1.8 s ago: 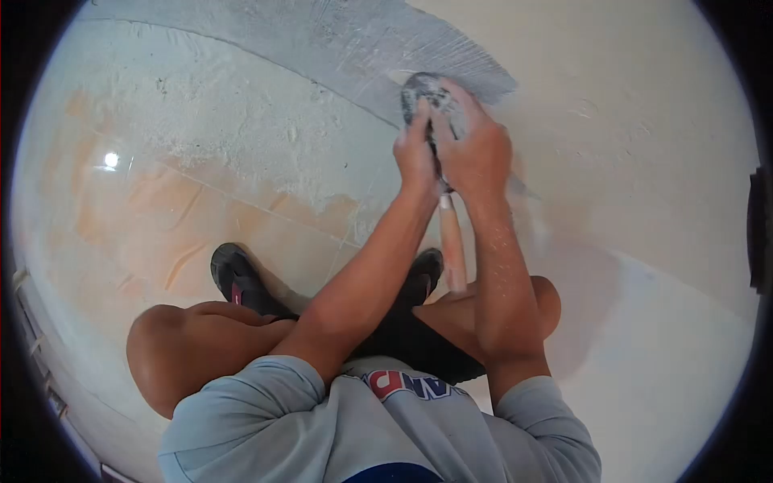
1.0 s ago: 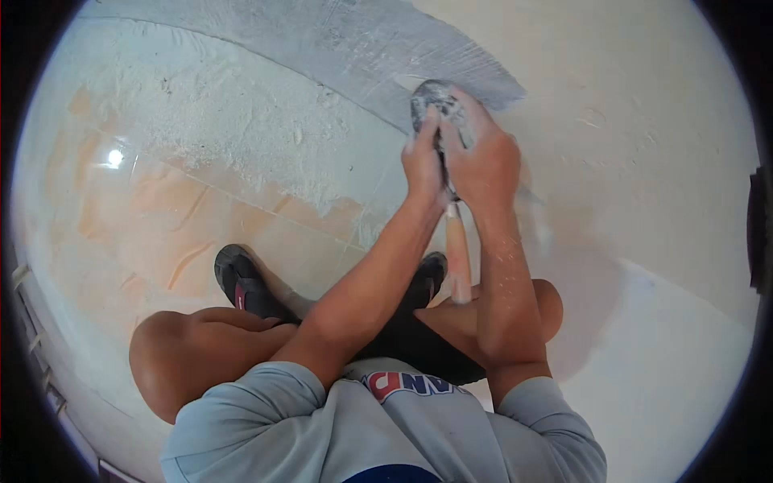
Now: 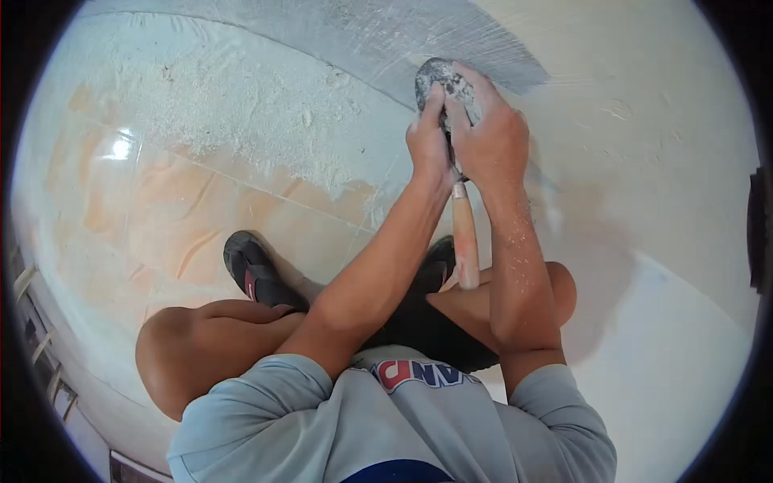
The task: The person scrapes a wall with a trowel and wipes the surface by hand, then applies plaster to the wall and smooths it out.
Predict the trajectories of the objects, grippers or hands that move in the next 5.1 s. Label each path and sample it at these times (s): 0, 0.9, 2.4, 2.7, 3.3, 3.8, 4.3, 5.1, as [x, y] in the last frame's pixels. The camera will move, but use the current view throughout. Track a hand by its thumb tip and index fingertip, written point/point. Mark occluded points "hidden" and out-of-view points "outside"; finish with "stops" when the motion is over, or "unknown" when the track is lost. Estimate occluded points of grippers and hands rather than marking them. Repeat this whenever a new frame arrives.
oval metal trowel with wooden handle: [455, 151] [456, 148] [467, 151] [466, 153] [462, 149] [447, 144] [449, 147] [435, 136]
right hand: [448, 96]/[452, 66] [459, 107]/[479, 98] [468, 106]/[478, 117] [466, 104]/[474, 114] [462, 104]/[472, 111] [448, 100]/[460, 107] [454, 107]/[469, 116] [437, 95]/[452, 101]

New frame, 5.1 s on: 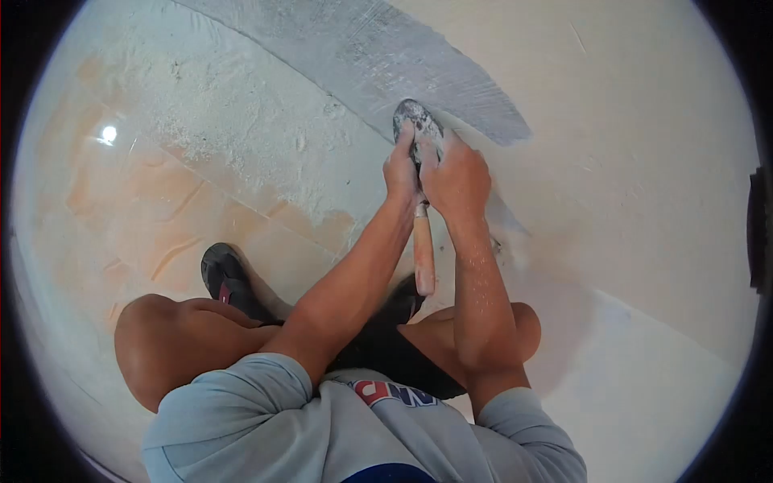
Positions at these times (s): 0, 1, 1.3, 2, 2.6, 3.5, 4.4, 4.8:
oval metal trowel with wooden handle: [420, 178] [409, 175] [407, 175] [422, 181] [530, 257] [567, 262] [516, 251] [500, 245]
left hand: [410, 126]/[432, 135] [401, 120]/[411, 133] [399, 118]/[410, 133] [412, 127]/[420, 141] [450, 118]/[403, 87] [417, 131]/[401, 115] [416, 135]/[464, 141] [494, 179]/[505, 177]
right hand: [428, 141]/[441, 147] [418, 137]/[429, 146] [415, 138]/[429, 147] [430, 147]/[441, 155] [546, 230]/[548, 238] [584, 243]/[585, 255] [526, 238]/[528, 228] [530, 227]/[527, 215]

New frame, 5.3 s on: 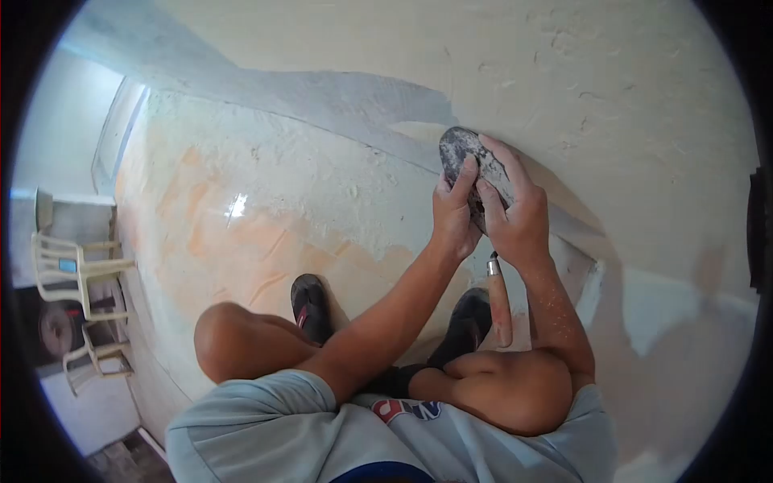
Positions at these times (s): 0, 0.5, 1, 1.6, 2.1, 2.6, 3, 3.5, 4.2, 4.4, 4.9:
left hand: [464, 157]/[478, 152] [473, 159]/[483, 157] [472, 157]/[491, 157] [466, 153]/[487, 150] [471, 156]/[488, 154] [469, 154]/[483, 153] [469, 156]/[478, 154] [467, 158]/[473, 154] [451, 152]/[463, 152] [455, 151]/[467, 155] [448, 146]/[462, 151]
right hand: [487, 184]/[486, 140] [494, 185]/[494, 144] [496, 181]/[492, 141] [491, 176]/[486, 138] [494, 177]/[489, 139] [489, 169]/[481, 131] [486, 172]/[474, 154] [479, 170]/[470, 164] [468, 167]/[460, 166] [474, 170]/[462, 169] [475, 173]/[466, 171]

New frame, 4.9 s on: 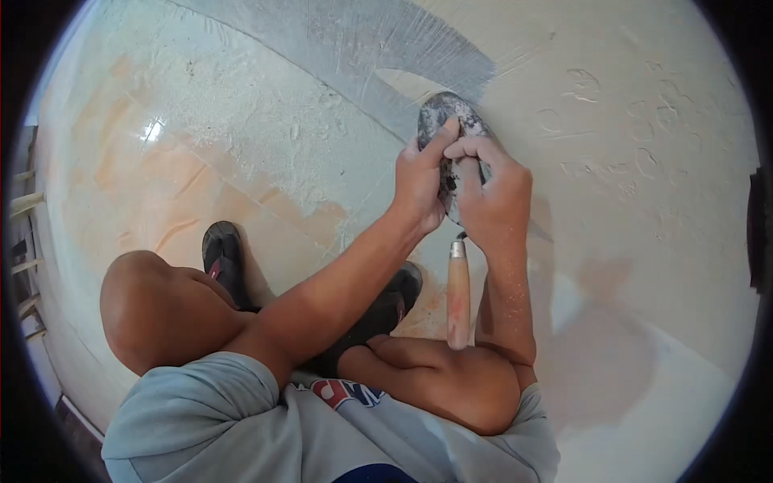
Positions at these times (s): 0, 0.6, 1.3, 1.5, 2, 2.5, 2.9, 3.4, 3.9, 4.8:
oval metal trowel with wooden handle: [457, 194] [460, 196] [459, 195] [473, 205] [484, 198] [480, 201] [467, 195] [480, 201] [460, 189] [462, 191]
left hand: [446, 119]/[458, 129] [451, 125]/[469, 140] [444, 122]/[459, 128] [458, 128]/[469, 133] [471, 127]/[473, 131] [465, 125]/[472, 129] [453, 121]/[466, 129] [463, 126]/[474, 132] [440, 113]/[469, 125] [444, 114]/[467, 124]
right hand: [476, 162]/[464, 156] [478, 160]/[466, 156] [471, 153]/[459, 149] [485, 157]/[473, 153] [502, 167]/[514, 136] [493, 165]/[497, 149] [485, 159]/[488, 148] [498, 165]/[499, 154] [481, 157]/[486, 151] [483, 159]/[488, 145]

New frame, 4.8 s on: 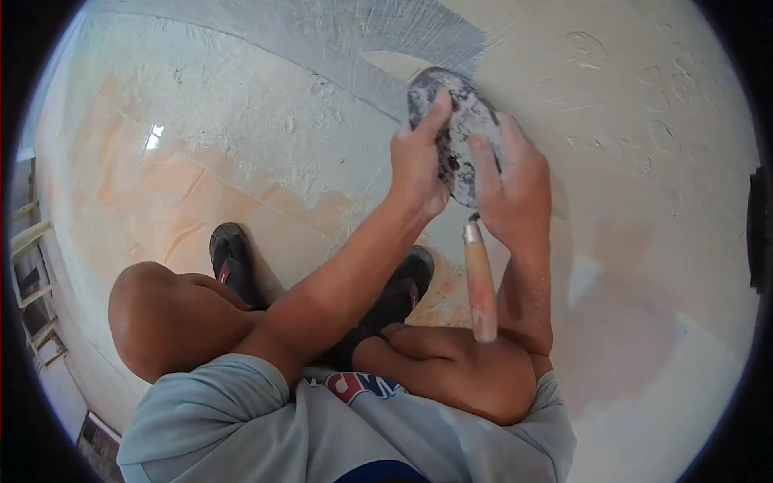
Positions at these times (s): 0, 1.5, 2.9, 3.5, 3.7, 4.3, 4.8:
left hand: [436, 95]/[462, 103] [442, 102]/[461, 107] [429, 94]/[450, 101] [425, 92]/[446, 98] [435, 97]/[451, 104] [435, 93]/[444, 99] [428, 96]/[450, 102]
right hand: [481, 141]/[486, 125] [482, 143]/[482, 131] [468, 133]/[469, 124] [462, 128]/[467, 119] [472, 130]/[474, 129] [465, 132]/[469, 123] [468, 136]/[472, 129]

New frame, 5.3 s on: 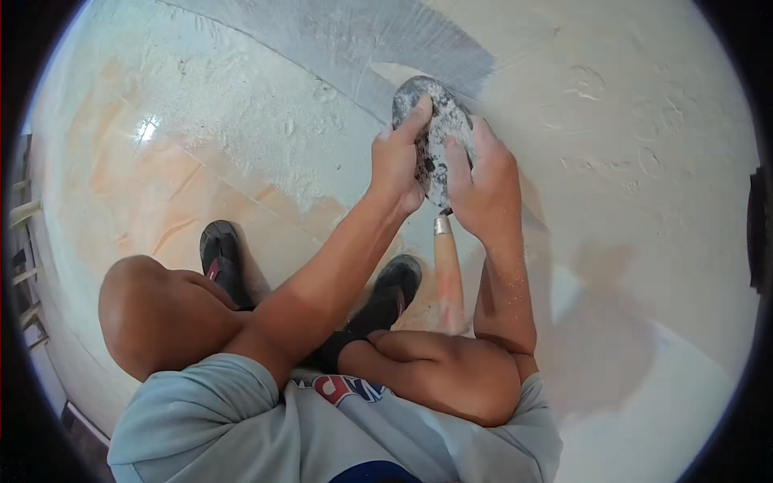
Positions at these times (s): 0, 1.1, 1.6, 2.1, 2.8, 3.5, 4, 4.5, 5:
oval metal trowel with wooden handle: [437, 178] [442, 180] [456, 185] [431, 171] [438, 176] [426, 167] [426, 168] [434, 174] [433, 174]
left hand: [432, 107]/[445, 112] [427, 99]/[440, 107] [428, 101]/[446, 111] [423, 98]/[433, 104] [425, 98]/[434, 107] [413, 98]/[429, 105] [409, 94]/[427, 102] [420, 99]/[428, 106] [413, 99]/[428, 108]
right hand: [459, 142]/[462, 135] [454, 138]/[460, 132] [465, 142]/[466, 131] [447, 133]/[453, 126] [450, 135]/[455, 132] [440, 131]/[445, 126] [441, 130]/[445, 122] [447, 134]/[455, 137] [446, 140]/[453, 135]

